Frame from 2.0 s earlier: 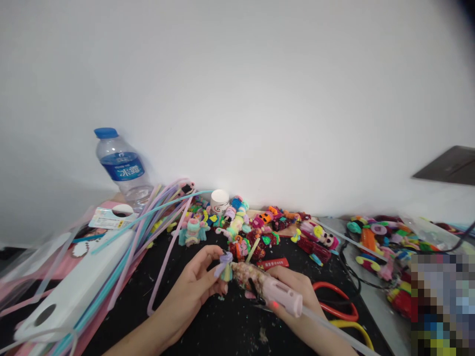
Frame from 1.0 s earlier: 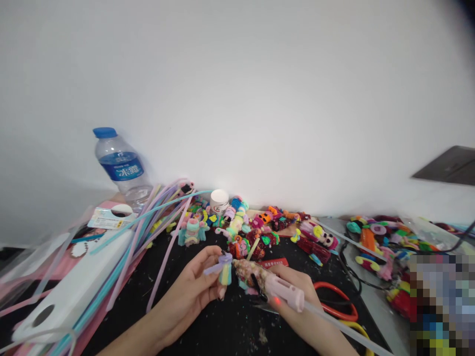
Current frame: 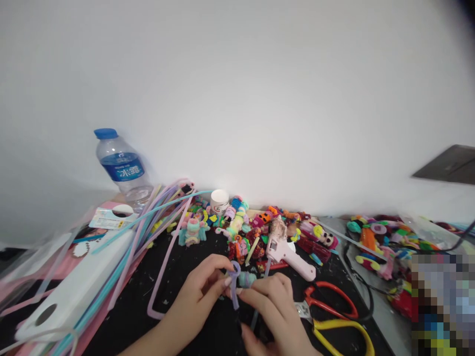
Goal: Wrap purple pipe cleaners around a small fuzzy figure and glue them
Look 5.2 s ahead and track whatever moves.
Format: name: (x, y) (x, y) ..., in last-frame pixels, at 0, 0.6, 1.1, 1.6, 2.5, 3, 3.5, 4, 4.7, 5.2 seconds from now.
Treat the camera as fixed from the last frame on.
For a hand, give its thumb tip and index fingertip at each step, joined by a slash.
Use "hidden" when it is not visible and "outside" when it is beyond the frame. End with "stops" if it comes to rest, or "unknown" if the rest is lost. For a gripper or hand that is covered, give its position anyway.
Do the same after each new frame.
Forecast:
small pastel fuzzy figure with purple pipe cleaner: (233, 281) (236, 284) (237, 288) (239, 298) (238, 290) stops
left hand: (230, 276)/(234, 272) (234, 280)/(236, 275) (236, 283)/(236, 277) (239, 293)/(238, 286) (243, 301)/(239, 281) (243, 298)/(242, 281) (244, 307)/(243, 281) (246, 301)/(244, 287) (243, 293)/(245, 285) (240, 294)/(247, 289)
right hand: (250, 316)/(241, 297) (261, 299)/(254, 307) (260, 292)/(257, 303) (255, 291)/(253, 306) (254, 291)/(255, 309) (254, 293)/(255, 311) (253, 295)/(254, 311) (252, 295)/(254, 313) (254, 295)/(254, 311) (250, 303)/(245, 317)

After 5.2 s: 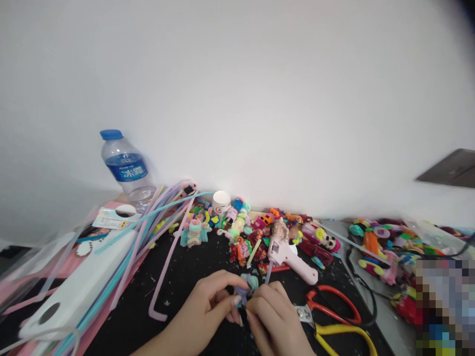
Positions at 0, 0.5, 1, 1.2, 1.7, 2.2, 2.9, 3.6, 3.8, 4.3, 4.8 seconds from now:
pink hot glue gun: (286, 254) (286, 254) (283, 252) (285, 251) (286, 287) (278, 293) (277, 292) (277, 291) (277, 290) (277, 290) (284, 251)
small pastel fuzzy figure with purple pipe cleaner: (240, 296) (233, 279) (229, 271) (229, 270) (228, 267) (231, 271) stops
left hand: (242, 297)/(249, 292) (233, 277)/(235, 268) (231, 271)/(228, 261) (230, 270)/(228, 261) (227, 264)/(224, 254) (230, 270)/(228, 260) (228, 270)/(227, 259) stops
right hand: (252, 306)/(247, 320) (279, 274)/(274, 263) (289, 262)/(294, 239) (289, 261)/(291, 242) (276, 289)/(270, 278) (266, 300)/(270, 294) (266, 297)/(270, 293) (267, 298)/(271, 291) (267, 297)/(271, 290) (267, 295)/(269, 288) (287, 262)/(289, 239)

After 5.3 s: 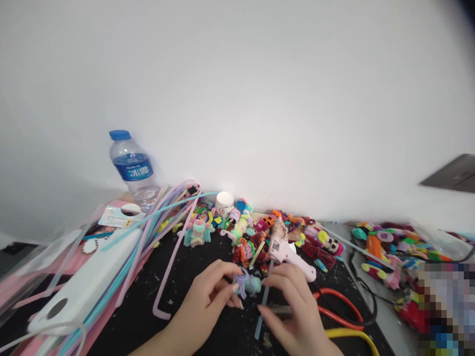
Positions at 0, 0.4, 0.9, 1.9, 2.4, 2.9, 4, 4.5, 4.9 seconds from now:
small pastel fuzzy figure with purple pipe cleaner: (240, 286) (243, 291) (245, 291) (247, 295) (247, 296) (246, 299) (246, 301) stops
left hand: (237, 283)/(243, 279) (239, 290)/(248, 288) (244, 290)/(247, 284) (246, 289)/(244, 283) (247, 290)/(246, 285) (245, 290)/(246, 286) (245, 294)/(247, 290) stops
right hand: (263, 299)/(264, 287) (258, 298)/(256, 303) (263, 294)/(259, 305) (264, 294)/(260, 305) (262, 297)/(260, 311) stops

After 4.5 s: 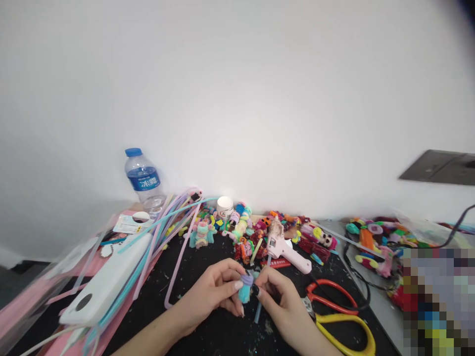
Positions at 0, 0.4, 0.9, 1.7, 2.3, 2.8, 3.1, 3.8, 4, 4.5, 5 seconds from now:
small pastel fuzzy figure with purple pipe cleaner: (246, 289) (246, 289) (246, 289) (247, 289) (248, 290) (247, 287) (247, 286) (249, 286) (249, 287) (249, 288) (242, 273)
left hand: (245, 283)/(246, 279) (246, 282)/(247, 280) (246, 283)/(247, 279) (245, 283)/(247, 277) (244, 283)/(247, 275) (251, 298)/(247, 278) (250, 293)/(248, 275) (250, 290)/(254, 276) (250, 290)/(253, 278) (248, 281)/(251, 275) (243, 271)/(241, 269)
right hand: (256, 286)/(258, 297) (256, 287)/(259, 297) (256, 285)/(259, 298) (255, 284)/(257, 290) (252, 288)/(249, 282) (251, 287)/(246, 283) (252, 285)/(248, 282) (253, 285)/(248, 274) stops

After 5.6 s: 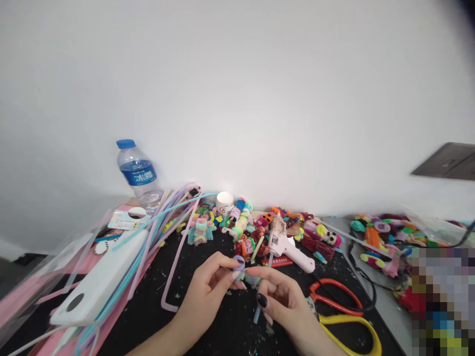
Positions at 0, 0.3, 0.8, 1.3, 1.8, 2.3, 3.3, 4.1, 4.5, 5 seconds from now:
pink hot glue gun: (284, 245) (284, 245) (283, 244) (291, 245) (280, 284) (280, 283) (282, 242) stops
small pastel fuzzy figure with purple pipe cleaner: (238, 268) (237, 267) (232, 258) (234, 259) (234, 261) (233, 260) (234, 261) (246, 279) (246, 279) (247, 283)
left hand: (239, 270)/(240, 270) (237, 269)/(240, 270) (229, 255)/(228, 246) (231, 258)/(229, 251) (232, 262)/(230, 254) (231, 260)/(229, 252) (232, 260)/(230, 254) (240, 283)/(249, 278) (241, 282)/(249, 277) (245, 281)/(248, 275)
right hand: (258, 297)/(246, 275) (259, 302)/(243, 274) (289, 259)/(289, 240) (288, 255)/(289, 240) (269, 289)/(271, 289) (273, 288)/(274, 290) (288, 257)/(289, 236) (260, 286)/(258, 279) stops

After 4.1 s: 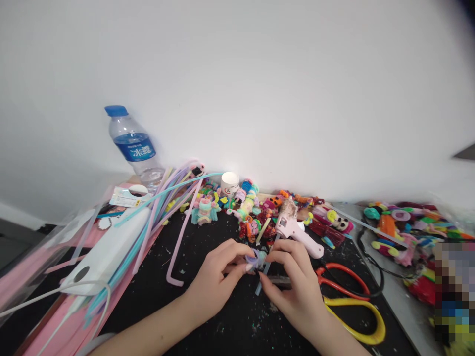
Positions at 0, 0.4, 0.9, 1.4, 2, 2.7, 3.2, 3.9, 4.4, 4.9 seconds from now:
right hand: (267, 269)/(266, 263) (267, 267)/(267, 261) (268, 269)/(269, 263) (267, 269)/(269, 264) (266, 270)/(269, 264) (264, 272)/(266, 266) (263, 270)/(265, 267) (261, 268)/(264, 259) (261, 268)/(264, 263) (257, 268)/(253, 274)

